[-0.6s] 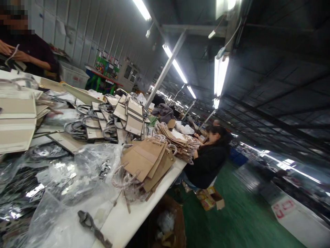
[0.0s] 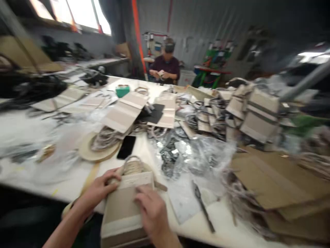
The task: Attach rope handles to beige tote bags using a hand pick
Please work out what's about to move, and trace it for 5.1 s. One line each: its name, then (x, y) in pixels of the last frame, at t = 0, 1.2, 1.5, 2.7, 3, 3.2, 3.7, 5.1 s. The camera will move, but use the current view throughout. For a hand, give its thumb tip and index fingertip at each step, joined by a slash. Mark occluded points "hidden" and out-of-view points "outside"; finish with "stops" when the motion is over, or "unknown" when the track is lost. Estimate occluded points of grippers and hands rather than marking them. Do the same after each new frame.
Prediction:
beige tote bag panel with rope handle: (126, 205) (117, 224) (120, 221) (118, 224) (118, 222) (116, 224) (118, 223) (120, 224)
right hand: (138, 201)/(131, 202) (128, 213)/(126, 210) (130, 210)/(128, 209) (132, 205)/(127, 205) (134, 205)/(128, 205) (135, 204)/(129, 204) (135, 205)/(127, 206) (129, 190)/(122, 193)

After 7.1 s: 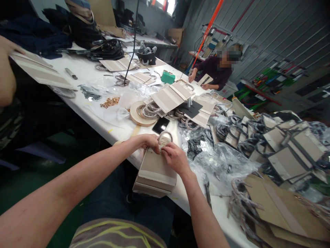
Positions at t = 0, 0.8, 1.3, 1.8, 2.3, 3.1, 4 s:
dark metal hand pick: (208, 192) (208, 192) (208, 192) (208, 192) (208, 192) (208, 192) (217, 199)
right hand: (164, 151)/(159, 151) (170, 149)/(164, 147) (167, 153)/(163, 152) (167, 152)/(163, 151) (169, 156)/(162, 154) (167, 161)/(161, 156) (225, 181)/(221, 185)

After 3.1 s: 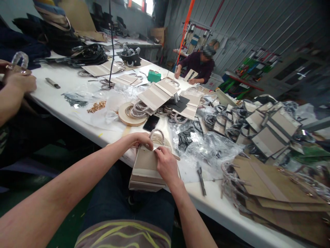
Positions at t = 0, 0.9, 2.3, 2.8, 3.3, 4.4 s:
dark metal hand pick: (201, 178) (208, 183) (164, 144) (163, 147) (165, 147) (163, 145)
right hand: (159, 156)/(153, 151) (214, 166)/(212, 170) (172, 133)/(169, 147) (170, 137)/(167, 152) (173, 137)/(169, 152) (169, 123)/(171, 137)

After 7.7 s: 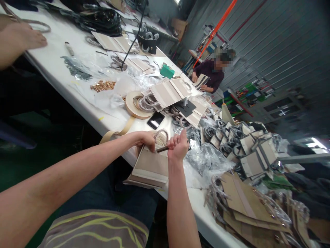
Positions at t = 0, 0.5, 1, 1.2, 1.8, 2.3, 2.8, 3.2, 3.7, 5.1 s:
beige tote bag panel with rope handle: hidden hidden (150, 166) (150, 165) (150, 167) (153, 165) (156, 164) (157, 168) (151, 170) (152, 154)
dark metal hand pick: (169, 147) (166, 150) (165, 144) (163, 143) (170, 155) (188, 168) (194, 181) stops
small silver metal plate: hidden hidden hidden hidden (158, 152) (158, 152) (158, 151) (157, 157) (153, 156) (159, 144)
right hand: (184, 126)/(178, 141) (176, 136)/(169, 151) (178, 119)/(175, 135) (172, 119)/(170, 135) (192, 139)/(183, 155) (182, 162)/(184, 172) (176, 160)/(176, 152) (177, 165)/(171, 160) (172, 161)/(166, 156) (170, 147)/(168, 145)

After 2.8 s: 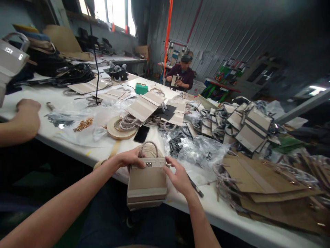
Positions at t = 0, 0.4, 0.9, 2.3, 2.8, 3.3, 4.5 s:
beige tote bag panel with rope handle: (147, 178) (146, 181) (141, 186) (144, 170) stops
small silver metal plate: (149, 164) (147, 170) (143, 171) (145, 158) stops
left hand: (145, 169)/(147, 163) (144, 174)/(148, 170) (140, 172)/(142, 168) (143, 152)/(140, 151) (141, 154)/(138, 153) (141, 154)/(137, 154) (139, 155)/(137, 152)
right hand: (166, 167)/(165, 159) (164, 172)/(159, 168) (158, 169)/(154, 166) (160, 156)/(159, 155) (159, 157)/(158, 155) (157, 158)/(154, 151) (207, 156)/(207, 156)

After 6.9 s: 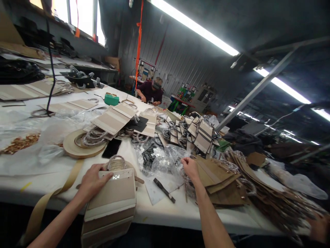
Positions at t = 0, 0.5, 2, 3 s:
beige tote bag panel with rope handle: (112, 194) (114, 193) (108, 198) (106, 199)
left hand: (112, 171)/(106, 171) (106, 175)/(108, 170) (98, 176)/(101, 169) (99, 176)/(101, 171)
right hand: (183, 160)/(181, 162) (131, 176)/(125, 180) (103, 179)/(102, 178) (105, 172)/(102, 170)

